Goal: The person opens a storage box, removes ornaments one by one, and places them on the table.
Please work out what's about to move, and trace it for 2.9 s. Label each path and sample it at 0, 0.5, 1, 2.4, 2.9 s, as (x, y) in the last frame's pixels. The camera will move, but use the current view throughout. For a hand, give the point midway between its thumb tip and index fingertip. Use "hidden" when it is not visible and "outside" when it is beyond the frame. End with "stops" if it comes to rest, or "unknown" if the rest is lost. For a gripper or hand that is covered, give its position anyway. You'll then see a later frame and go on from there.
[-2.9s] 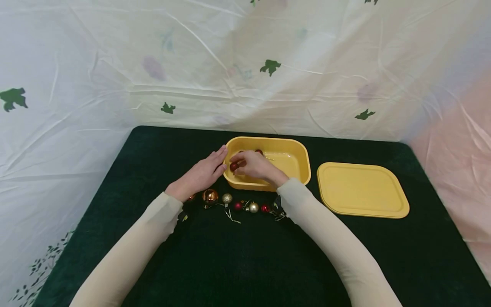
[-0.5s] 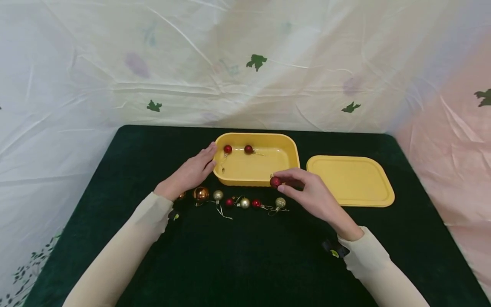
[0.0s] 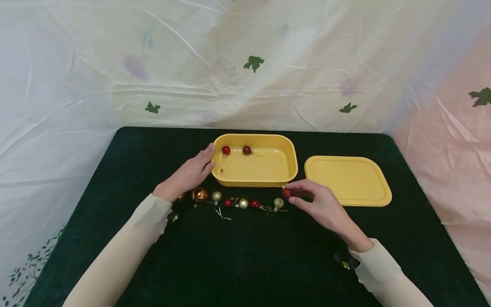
dark red glitter ball ornament: (287, 194) (292, 202) stops
right hand: (287, 193) (293, 202) (291, 206) (280, 168) (259, 152)

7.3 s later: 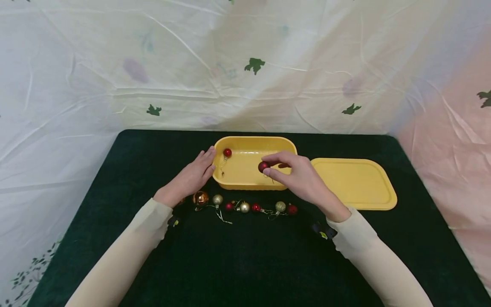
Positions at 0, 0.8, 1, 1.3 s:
dark red matte ball ornament: (263, 167) (281, 185) (287, 190) (294, 196)
right hand: (264, 166) (282, 184) (287, 188) (294, 194)

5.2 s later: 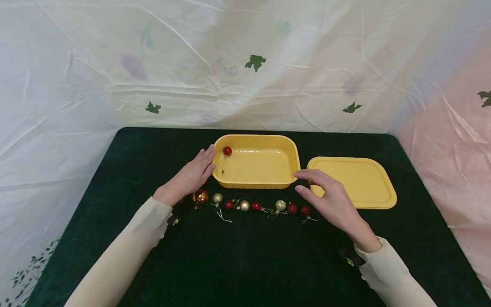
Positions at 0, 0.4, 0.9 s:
right hand: (295, 181) (267, 168) unknown

